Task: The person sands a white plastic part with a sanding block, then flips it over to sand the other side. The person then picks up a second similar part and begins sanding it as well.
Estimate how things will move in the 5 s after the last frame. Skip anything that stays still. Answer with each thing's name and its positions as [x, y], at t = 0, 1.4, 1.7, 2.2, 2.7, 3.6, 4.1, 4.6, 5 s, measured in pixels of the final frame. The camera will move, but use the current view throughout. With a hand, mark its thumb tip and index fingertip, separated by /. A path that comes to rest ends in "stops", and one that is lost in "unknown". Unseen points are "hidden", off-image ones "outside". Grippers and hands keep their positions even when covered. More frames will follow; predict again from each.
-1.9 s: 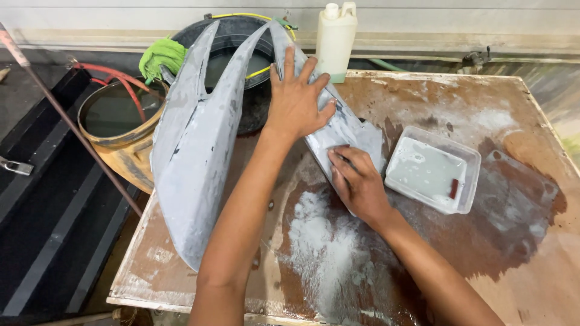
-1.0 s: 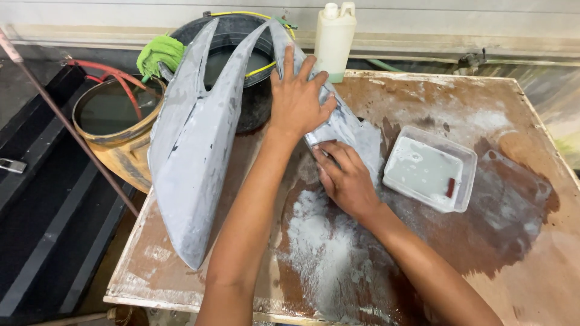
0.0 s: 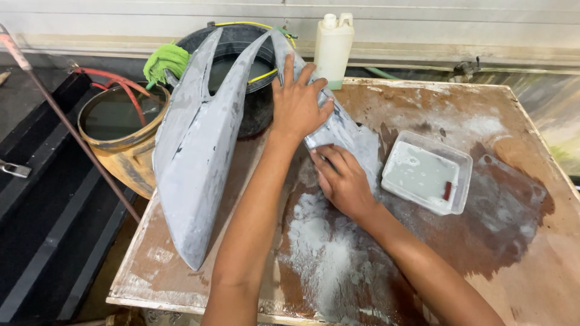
small sanding block: [320, 154] [341, 185] [326, 157] [329, 160] [328, 159] [327, 159] [329, 161] [327, 162] [339, 180]
left hand: [329, 101]/[322, 83] [330, 104]/[325, 87] [334, 108]/[328, 90] stops
right hand: [318, 170]/[312, 152] [340, 202]/[334, 183] [322, 169]/[316, 156] [326, 172]/[320, 159] [324, 171]/[317, 158] [324, 175]/[320, 157] [325, 177]/[321, 157] [322, 179]/[320, 160] [334, 194]/[331, 176]

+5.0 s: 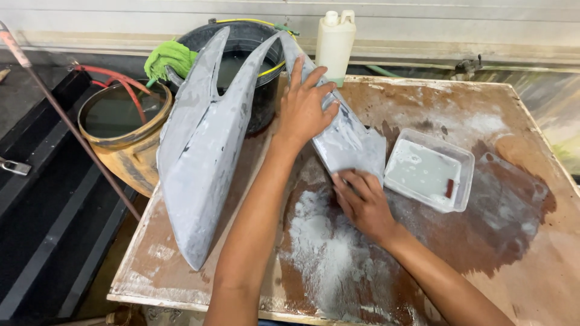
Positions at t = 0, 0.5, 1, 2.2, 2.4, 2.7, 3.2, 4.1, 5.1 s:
small sanding block: [342, 178] [340, 176] [341, 176] [329, 157] [335, 168] [333, 164] [331, 159] [342, 185] [342, 181]
right hand: [337, 192]/[334, 174] [336, 192]/[332, 172] [337, 191]/[333, 174] [326, 172]/[322, 155] [333, 186]/[328, 167] [330, 178]/[325, 161] [326, 169]/[321, 158] [339, 197]/[332, 186] [340, 199]/[335, 179]

